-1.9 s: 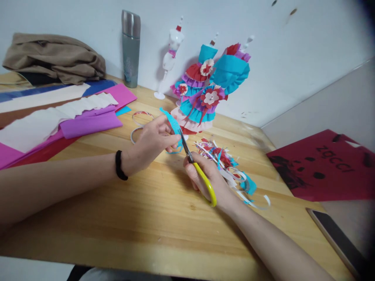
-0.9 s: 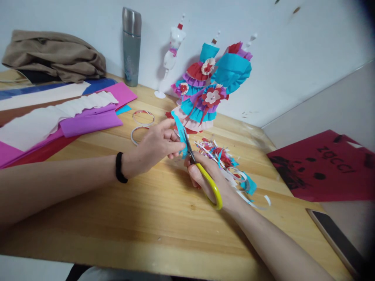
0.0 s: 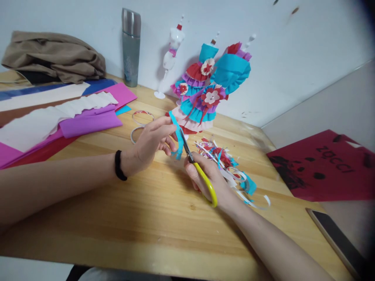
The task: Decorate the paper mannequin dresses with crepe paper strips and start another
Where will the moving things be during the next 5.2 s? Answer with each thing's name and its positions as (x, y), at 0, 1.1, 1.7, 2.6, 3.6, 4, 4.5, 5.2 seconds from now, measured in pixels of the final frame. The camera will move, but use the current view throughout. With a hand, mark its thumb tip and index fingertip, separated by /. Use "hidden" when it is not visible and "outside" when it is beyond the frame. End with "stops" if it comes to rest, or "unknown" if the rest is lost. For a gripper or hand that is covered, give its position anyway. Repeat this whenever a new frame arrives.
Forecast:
left hand: (180, 130)/(177, 131) (182, 145)/(178, 136) (181, 140)/(183, 130) (181, 142)/(186, 123) (183, 145)/(186, 123) (184, 145)/(185, 123) (185, 147)/(187, 128) (180, 141)/(183, 123)
right hand: (178, 165)/(190, 174) (184, 165)/(189, 175) stops

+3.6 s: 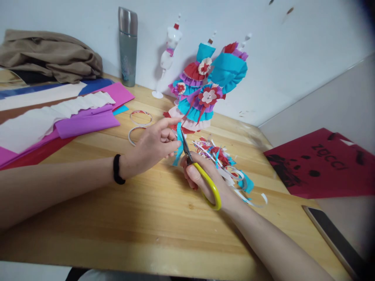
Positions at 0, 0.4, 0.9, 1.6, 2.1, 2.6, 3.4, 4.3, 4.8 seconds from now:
left hand: (180, 144)/(184, 122) (182, 145)/(183, 123) (182, 147)/(185, 127) (178, 140)/(180, 122) (180, 141)/(183, 122) (178, 138)/(180, 120) (182, 144)/(184, 123) (176, 135)/(180, 119) unknown
right hand: (185, 166)/(188, 174) (184, 166)/(187, 173) (183, 165)/(187, 174) (183, 167)/(187, 174) (187, 169)/(188, 173) (188, 169)/(188, 172) (187, 169)/(189, 173) (189, 166)/(189, 174) (189, 158)/(190, 169)

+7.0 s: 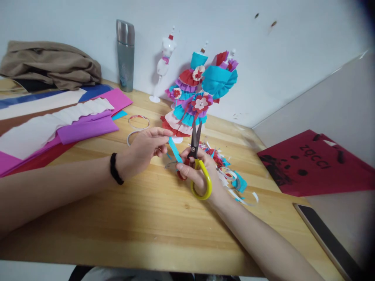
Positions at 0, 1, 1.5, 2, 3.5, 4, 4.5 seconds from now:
scissors with yellow and red handles: (193, 153) (187, 132) (192, 131) (197, 129) (192, 133) (188, 135) (192, 132)
narrow turquoise crepe paper strip: (175, 151) (168, 129) (172, 135) (170, 139) (170, 135) (165, 122) (169, 129)
left hand: (169, 140)/(171, 135) (171, 134)/(169, 115) (177, 139)/(177, 123) (166, 136)/(163, 129) (183, 135)/(178, 138) (176, 127)/(171, 124) (180, 137)/(175, 130)
right hand: (174, 164)/(183, 158) (165, 142)/(174, 137) (172, 142)/(179, 139) (173, 140)/(182, 136) (168, 146)/(178, 139) (167, 147)/(175, 142) (169, 143)/(179, 137)

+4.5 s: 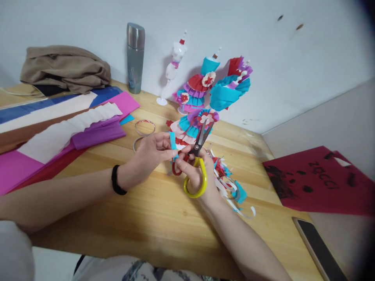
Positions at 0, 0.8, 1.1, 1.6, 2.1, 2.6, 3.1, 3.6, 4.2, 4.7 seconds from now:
scissors with yellow and red handles: (196, 150) (186, 155) (178, 161) (179, 161) (179, 162) (178, 161) (180, 160) (177, 159) stops
narrow turquoise crepe paper strip: (173, 145) (172, 135) (170, 129) (169, 130) (168, 131) (168, 131) (167, 130) (169, 133) (171, 137) (170, 137)
left hand: (184, 155)/(180, 147) (181, 147)/(175, 134) (174, 141)/(169, 122) (173, 141)/(168, 126) (171, 142)/(167, 128) (169, 140)/(166, 127) (171, 141)/(170, 129) (170, 141)/(168, 125) (171, 144)/(171, 129) (172, 145)/(171, 130)
right hand: (173, 160)/(183, 152) (181, 160)/(175, 158) (177, 166)/(167, 162) (167, 165)/(169, 166) (163, 166)/(167, 165) (163, 165)/(168, 162) (164, 163)/(170, 165) (169, 164)/(169, 171) (173, 164)/(172, 172) (171, 162)/(174, 174)

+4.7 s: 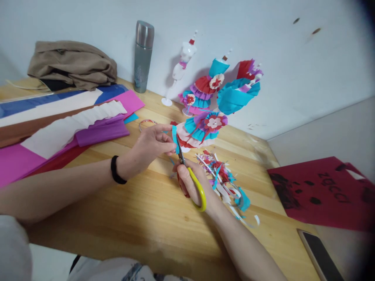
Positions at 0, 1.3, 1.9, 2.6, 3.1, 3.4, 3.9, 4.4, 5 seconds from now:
scissors with yellow and red handles: (182, 161) (181, 163) (181, 162) (176, 168) (178, 166) stops
narrow turquoise crepe paper strip: (176, 139) (179, 142) (178, 148) (171, 150) (174, 143) (177, 141) (178, 140) (176, 139) (178, 142)
left hand: (178, 147)/(177, 131) (180, 149)/(179, 132) (180, 151)/(178, 135) (179, 134)/(175, 145) (177, 135)/(174, 138) (182, 146)/(181, 139) (180, 147)/(180, 144) (180, 150)/(182, 135) (180, 157)/(181, 145)
right hand: (175, 164)/(177, 177) (176, 163)/(171, 173) (178, 163)/(170, 171) (180, 170)/(167, 178) (182, 168)/(165, 174) (184, 167)/(167, 173) (181, 165)/(169, 173) (179, 166)/(169, 174) (175, 166)/(169, 172)

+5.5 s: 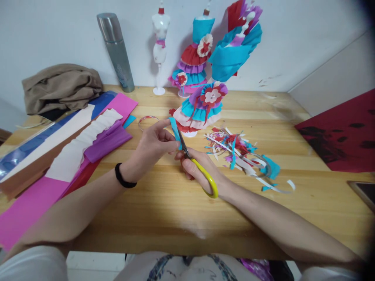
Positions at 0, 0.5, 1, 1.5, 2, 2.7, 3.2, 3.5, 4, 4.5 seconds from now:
narrow turquoise crepe paper strip: (176, 132) (176, 133) (177, 133) (174, 130) (175, 129) (174, 129) (174, 130) (173, 129) (170, 127) (169, 129)
left hand: (182, 147)/(181, 133) (182, 148)/(182, 126) (180, 147)/(180, 122) (181, 147)/(177, 123) (181, 147)/(178, 118) (182, 147)/(179, 122) (183, 146)/(178, 123) (182, 141)/(177, 124) (177, 141)/(171, 125) (180, 146)/(174, 125)

